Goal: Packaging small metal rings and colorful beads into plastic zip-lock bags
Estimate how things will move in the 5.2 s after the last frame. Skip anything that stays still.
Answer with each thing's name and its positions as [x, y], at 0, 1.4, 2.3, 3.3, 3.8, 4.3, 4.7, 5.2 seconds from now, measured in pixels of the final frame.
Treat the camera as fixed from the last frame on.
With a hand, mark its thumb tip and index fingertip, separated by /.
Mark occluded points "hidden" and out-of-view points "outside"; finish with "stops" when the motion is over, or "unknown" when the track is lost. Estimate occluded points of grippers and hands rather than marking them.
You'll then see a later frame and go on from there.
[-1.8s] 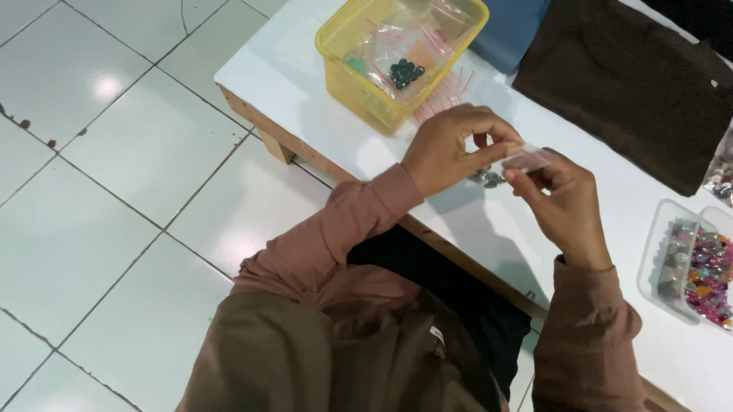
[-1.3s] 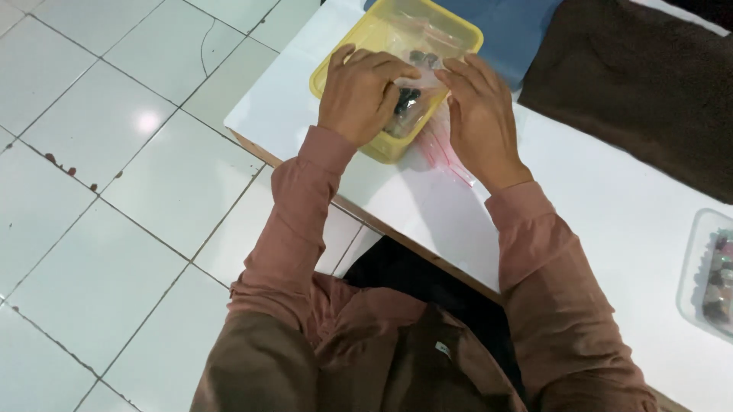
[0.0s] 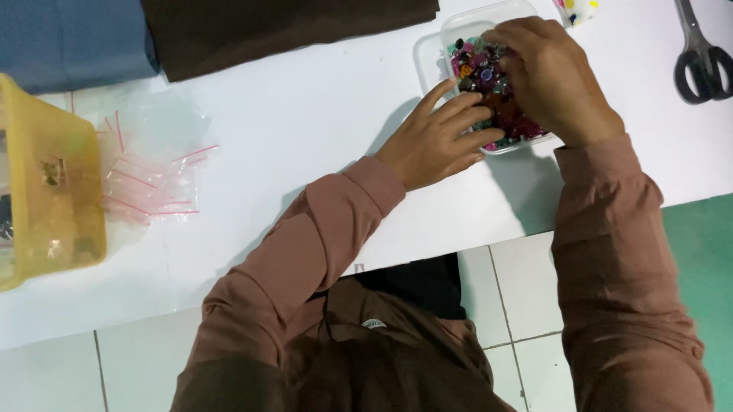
bunch of small silver metal buttons: hidden hidden [520, 56] [445, 78] [388, 93] [370, 96] [356, 97] [356, 97]
left hand: [482, 152]/[500, 132] [474, 149]/[491, 132] [470, 156]/[493, 133] [399, 79]/[424, 60] [373, 85]/[392, 56] [433, 118]/[443, 85] [486, 170]/[502, 135] [485, 169]/[503, 134]
right hand: [511, 59]/[491, 32] [499, 88]/[477, 80] [517, 55]/[510, 37] [437, 85]/[424, 67] [391, 100]/[367, 83] [524, 74]/[501, 49] [510, 86]/[491, 67] [514, 72]/[507, 51]

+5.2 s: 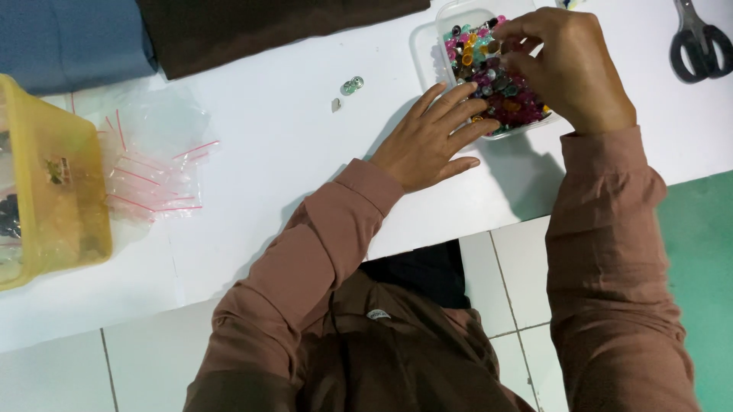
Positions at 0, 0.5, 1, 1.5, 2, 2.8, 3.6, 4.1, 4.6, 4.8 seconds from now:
left hand: [479, 159]/[496, 122] [478, 157]/[494, 123] [477, 157]/[492, 124] [472, 125]/[486, 129] [469, 125]/[486, 130] [463, 124]/[484, 130] [468, 127]/[480, 129] [455, 121]/[457, 134] [455, 131]/[472, 127] [436, 133]/[456, 118]
right hand: [504, 59]/[496, 38] [504, 69]/[482, 52] [471, 66]/[454, 53] [477, 65]/[468, 53] [486, 46]/[475, 36] [482, 60]/[475, 54] [473, 48]/[468, 44] [488, 47]/[492, 42] [479, 55]/[481, 52] [483, 61]/[482, 56]

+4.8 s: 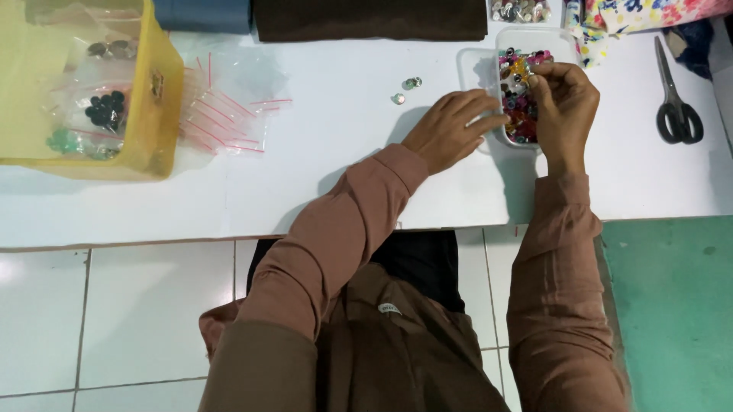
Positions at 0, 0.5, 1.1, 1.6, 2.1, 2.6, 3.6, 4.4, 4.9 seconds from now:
left hand: [479, 131]/[504, 116] [399, 104]/[400, 82] [402, 94]/[411, 61] [393, 82]/[399, 74] [401, 92]/[395, 83] [394, 80]/[392, 74] [487, 149]/[510, 105] [518, 161]/[536, 128] [521, 141]/[542, 128]
right hand: [535, 74]/[536, 71] [425, 85]/[421, 79] [421, 71]/[405, 63] [414, 81]/[402, 71] [404, 91]/[402, 81] [411, 84]/[407, 78] [541, 59]/[533, 48] [539, 68]/[532, 53] [545, 66]/[538, 49]

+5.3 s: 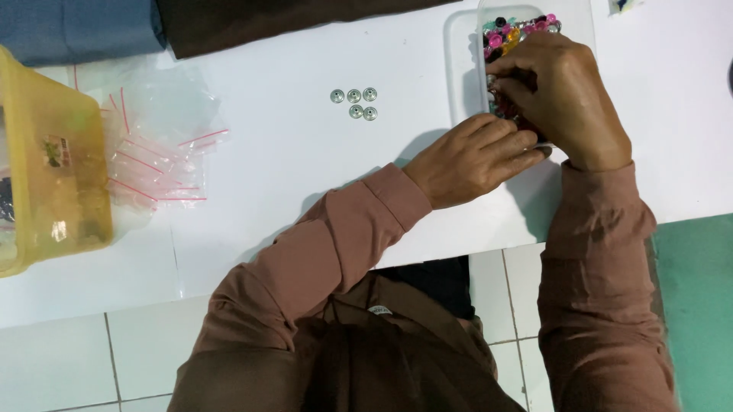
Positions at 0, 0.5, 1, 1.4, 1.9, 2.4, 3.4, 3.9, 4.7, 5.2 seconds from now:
left hand: [514, 150]/[542, 150] [510, 149]/[546, 150] [375, 150]/[347, 67] [344, 139]/[320, 67] [324, 109]/[330, 105] [322, 113]/[327, 104] [355, 118]/[345, 96] [333, 119]/[331, 106] [318, 119]/[331, 98] [336, 126]/[331, 96]
right hand: [502, 79]/[489, 67] [519, 53]/[506, 46] [377, 94]/[365, 94] [335, 107]/[316, 99] [367, 90]/[352, 78] [350, 111]/[334, 103] [360, 105]/[350, 96] [350, 111]/[345, 100] [375, 99]/[347, 90] [354, 119]/[336, 98]

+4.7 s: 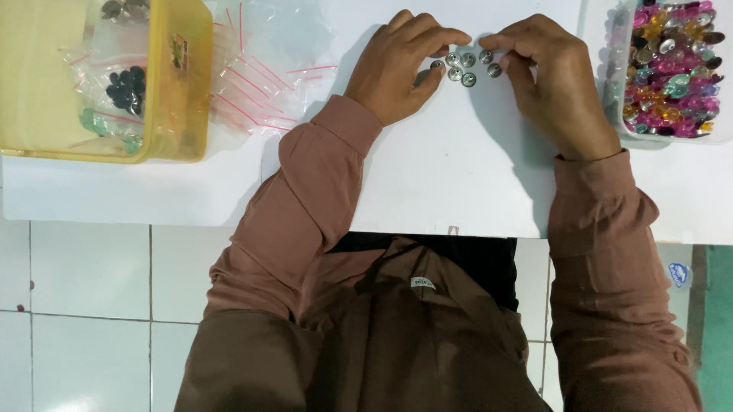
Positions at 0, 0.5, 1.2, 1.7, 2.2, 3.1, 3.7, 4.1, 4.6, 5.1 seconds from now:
small clear zip-lock bag with red strip: hidden hidden hidden hidden hidden [279, 54] [416, 9] [433, 23] [440, 37] [429, 35]
left hand: [438, 68]/[465, 46] [451, 80]/[462, 45] [468, 81]/[470, 44] [470, 81]/[474, 35] [433, 141]/[437, 90] [301, 76]/[233, 1] outside [433, 13]/outside [439, 30]/[438, 22] [439, 36]/[419, 41]
right hand: [506, 56]/[482, 40] [478, 74]/[471, 47] [477, 76]/[469, 52] [467, 84]/[465, 57] [452, 104]/[444, 86] [294, 40]/[289, 43] [441, 2]/[422, 30] [459, 14]/outside [452, 31]/[452, 9] [454, 32]/[451, 19]

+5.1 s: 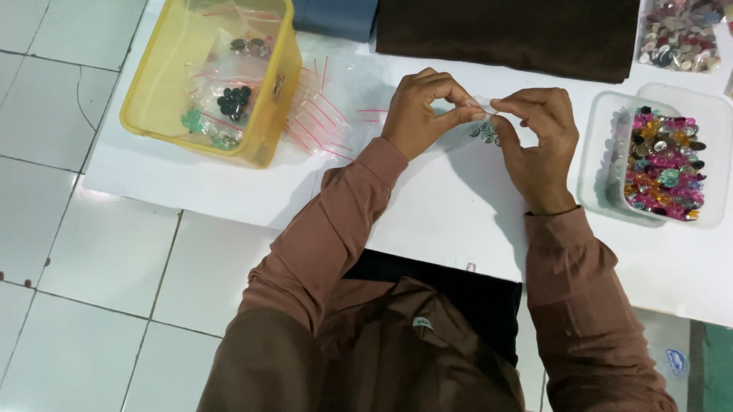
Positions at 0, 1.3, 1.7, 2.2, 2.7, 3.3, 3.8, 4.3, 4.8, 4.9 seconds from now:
small clear zip-lock bag with red strip: [476, 110] [474, 112] [457, 88] [466, 95] [474, 112] [476, 118] [475, 120] [469, 93] [477, 110] [477, 110]
bunch of small silver metal buttons: [484, 132] [484, 132] [484, 132] [480, 136] [503, 139] [503, 139] [503, 139] [482, 134] [490, 132] [491, 130]
left hand: [484, 112]/[468, 113] [484, 122]/[491, 86] [475, 101]/[475, 70] [483, 108]/[483, 72] [490, 130]/[498, 97] [497, 139]/[491, 108] [499, 142]/[479, 123] [485, 106]/[487, 71] [494, 126]/[499, 90] [494, 126]/[499, 92]
right hand: [494, 111]/[495, 102] [486, 122]/[480, 105] [517, 111]/[511, 92] [487, 132]/[477, 127] [515, 110]/[510, 110] [514, 117]/[495, 117] [509, 120]/[491, 113] [497, 141]/[486, 123] [503, 128]/[494, 128] [511, 126]/[498, 122]

